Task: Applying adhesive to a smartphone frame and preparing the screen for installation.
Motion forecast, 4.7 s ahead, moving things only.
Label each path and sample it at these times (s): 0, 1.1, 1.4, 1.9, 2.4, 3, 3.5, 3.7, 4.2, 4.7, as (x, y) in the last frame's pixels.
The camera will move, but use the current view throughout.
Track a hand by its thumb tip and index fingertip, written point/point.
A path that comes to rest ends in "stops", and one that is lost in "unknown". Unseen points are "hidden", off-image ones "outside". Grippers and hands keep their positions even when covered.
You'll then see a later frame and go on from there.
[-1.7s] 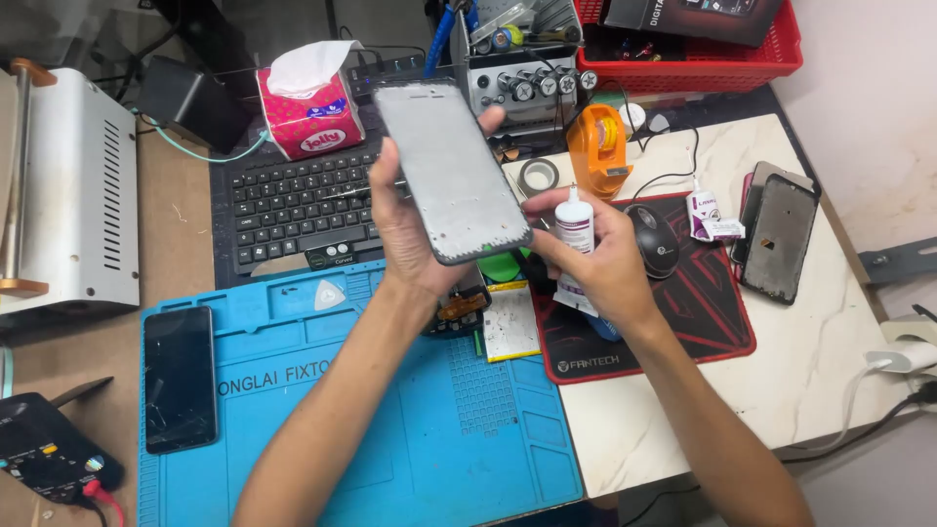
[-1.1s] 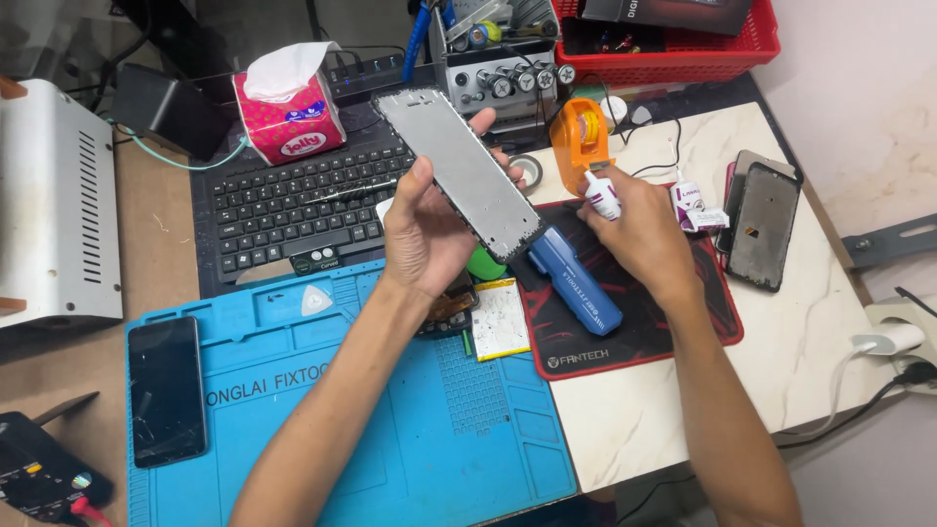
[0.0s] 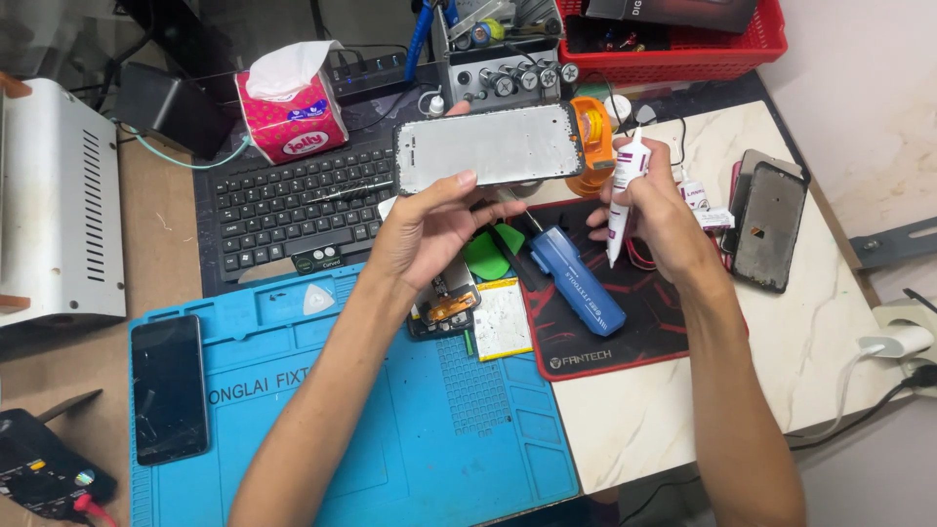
black phone frame with silver plate: (489, 149) (510, 257) (486, 268) stops
white and purple adhesive tube: (625, 198) (609, 184) (586, 229) (581, 234) (583, 235) (580, 237) (576, 240) stops
left hand: (481, 166)/(490, 133) (488, 175)/(546, 187) (495, 171)/(566, 180) (499, 168)/(572, 185) (501, 170)/(571, 186) (500, 174)/(569, 193) (501, 172)/(563, 197) (501, 174)/(562, 200) stops
right hand: (616, 192)/(621, 144) (622, 182)/(592, 150) (601, 222)/(575, 192) (592, 231)/(570, 201) (597, 231)/(575, 199) (590, 231)/(571, 200) (589, 233)/(568, 202) (588, 234)/(567, 203) (590, 237)/(568, 206) (585, 240)/(563, 213)

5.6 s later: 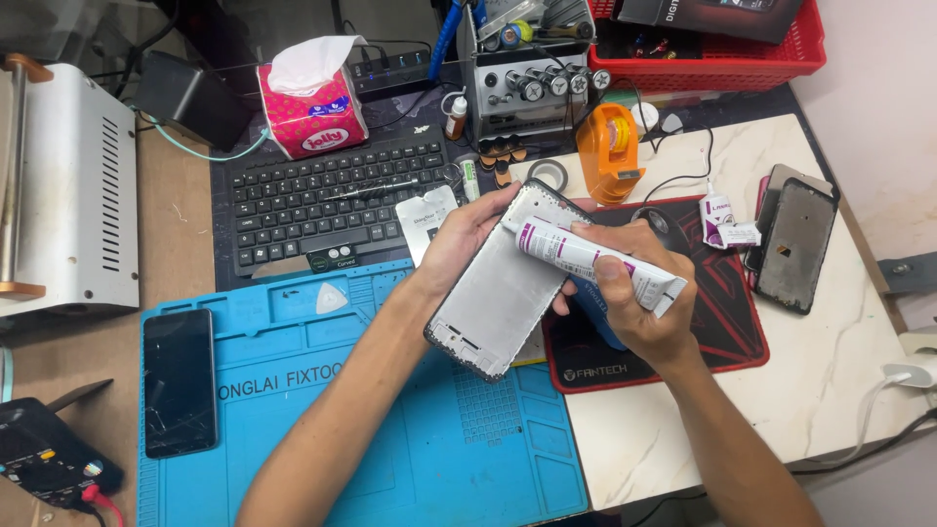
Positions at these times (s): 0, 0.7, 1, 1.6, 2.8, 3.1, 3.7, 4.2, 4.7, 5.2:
white and purple adhesive tube: (596, 262) (592, 266) (590, 267) (586, 273) (625, 247) (627, 245) (623, 243) (621, 243) stops
right hand: (609, 259)/(587, 228) (601, 261)/(578, 236) (601, 265)/(578, 239) (596, 268)/(574, 243) (637, 242)/(614, 216) (641, 237)/(624, 212) (638, 237)/(618, 211) (636, 239)/(616, 212) (632, 243)/(612, 214) (631, 242)/(608, 215)

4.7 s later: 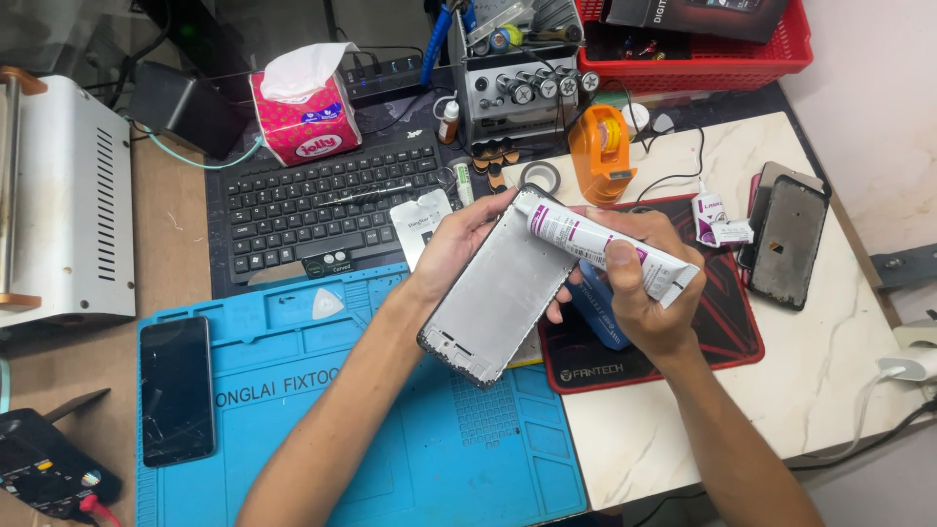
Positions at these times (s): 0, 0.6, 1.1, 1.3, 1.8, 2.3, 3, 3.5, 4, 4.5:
black phone frame with silver plate: (499, 285) (499, 285) (500, 284) (500, 285) (499, 284) (499, 285) (506, 275) (485, 226) (541, 221) (542, 213)
white and purple adhesive tube: (608, 249) (606, 247) (606, 248) (606, 251) (606, 251) (606, 252) (680, 193) (594, 199) (646, 164) (733, 141)
left hand: (525, 187)/(572, 229) (527, 192)/(572, 232) (529, 190)/(572, 232) (529, 188)/(575, 231) (529, 188)/(573, 231) (528, 190)/(574, 232) (516, 184)/(566, 221) (407, 159)/(501, 149) (463, 151)/(554, 188) (465, 152)/(552, 160)
right hand: (622, 242)/(602, 214) (621, 241)/(599, 215) (620, 243)/(595, 214) (615, 245)/(593, 216) (616, 246)/(592, 215) (617, 250)/(594, 218) (694, 217)/(688, 163) (547, 245)/(595, 189) (590, 221)/(646, 145) (695, 186)/(753, 87)

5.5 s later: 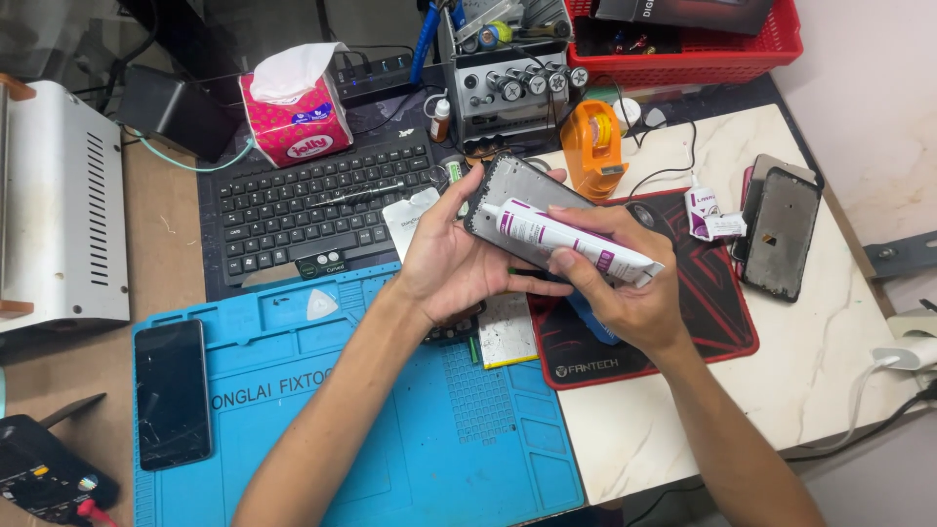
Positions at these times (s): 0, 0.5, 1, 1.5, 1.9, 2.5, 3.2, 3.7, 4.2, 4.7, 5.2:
black phone frame with silver plate: (542, 224) (544, 224) (543, 224) (542, 223) (541, 222) (541, 224) (540, 224) (541, 222) (540, 222) (531, 216) (512, 205)
white and purple adhesive tube: (574, 243) (567, 244) (568, 244) (568, 248) (568, 244) (563, 249) (564, 250) (566, 248) (563, 248) (565, 223) (540, 176)
left hand: (481, 168)/(560, 179) (484, 171)/(562, 179) (483, 171)/(562, 175) (482, 171)/(561, 181) (482, 170)/(562, 183) (481, 169)/(562, 178) (482, 169)/(562, 183) (482, 170)/(562, 179) (481, 170)/(562, 183) (463, 158)/(549, 170) (435, 146)/(518, 157)
right hand: (562, 253)/(562, 216) (557, 257)/(556, 219) (556, 258)/(555, 222) (556, 260)/(556, 227) (554, 260)/(555, 226) (552, 263)/(550, 230) (553, 264)/(552, 229) (556, 260)/(556, 225) (551, 266)/(550, 231) (551, 242)/(540, 199) (521, 201)/(506, 161)

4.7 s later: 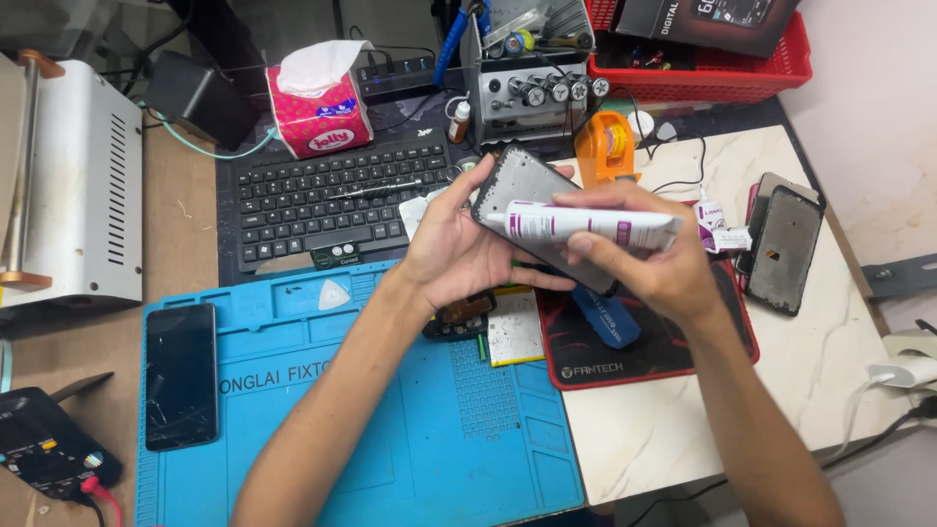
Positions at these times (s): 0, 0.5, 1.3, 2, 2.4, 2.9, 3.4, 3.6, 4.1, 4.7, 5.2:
black phone frame with silver plate: (553, 218) (536, 206) (535, 209) (538, 211) (540, 211) (542, 213) (543, 213) (542, 213) (539, 212) (540, 210) (539, 185)
white and purple adhesive tube: (587, 225) (570, 178) (554, 198) (555, 199) (554, 196) (554, 196) (555, 196) (555, 196) (554, 191) (555, 191) (603, 145)
left hand: (492, 158)/(573, 175) (466, 145)/(545, 160) (470, 141)/(553, 163) (474, 143)/(555, 171) (476, 146)/(554, 172) (480, 147)/(554, 180) (479, 146)/(555, 178) (479, 147)/(554, 179) (476, 146)/(554, 176) (474, 145)/(553, 167) (455, 138)/(539, 142)
right hand: (573, 243)/(564, 202) (551, 200)/(537, 162) (541, 218)/(527, 190) (541, 219)/(528, 191) (539, 219)/(525, 191) (540, 217)/(524, 186) (540, 215)/(525, 186) (538, 215)/(523, 186) (536, 213)/(524, 183) (538, 212)/(525, 182) (574, 168)/(573, 120)

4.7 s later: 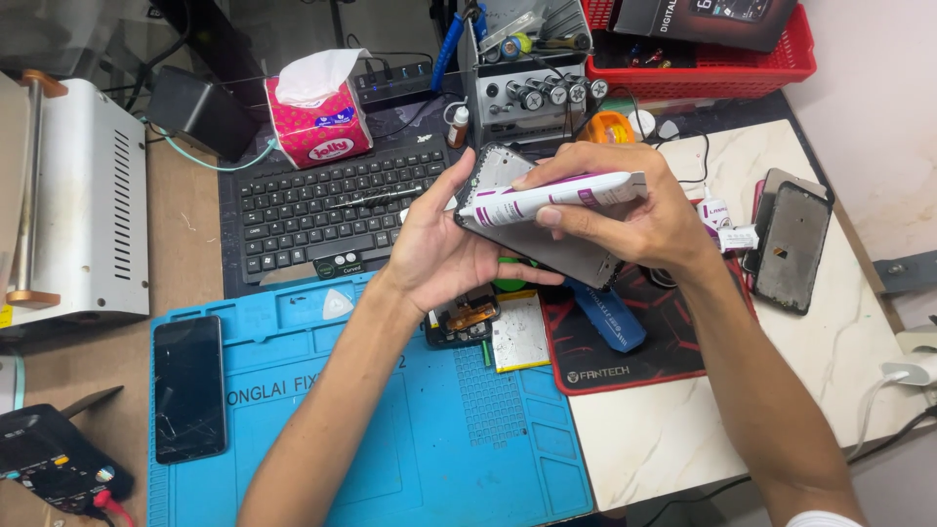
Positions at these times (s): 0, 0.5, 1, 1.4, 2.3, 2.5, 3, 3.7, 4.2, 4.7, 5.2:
black phone frame with silver plate: (540, 217) (539, 190) (538, 208) (539, 208) (540, 209) (541, 209) (540, 209) (541, 209) (540, 208) (539, 208) (526, 208)
white and purple adhesive tube: (555, 198) (602, 151) (565, 181) (561, 183) (558, 187) (559, 185) (559, 193) (558, 184) (557, 180) (558, 180) (569, 172)
left hand: (472, 153)/(552, 172) (453, 146)/(538, 147) (458, 144)/(531, 153) (462, 146)/(532, 151) (465, 149)/(534, 152) (466, 149)/(533, 153) (464, 150)/(534, 152) (468, 152)/(532, 154) (469, 155)/(531, 155) (468, 154)/(531, 153) (464, 165)/(518, 146)
right hand: (538, 219)/(524, 189) (574, 174)/(572, 126) (547, 194)/(538, 164) (545, 194)/(536, 164) (542, 200)/(532, 171) (543, 198)/(532, 170) (545, 207)/(533, 177) (541, 195)/(531, 165) (541, 194)/(531, 167) (541, 193)/(534, 165) (548, 186)/(545, 152)

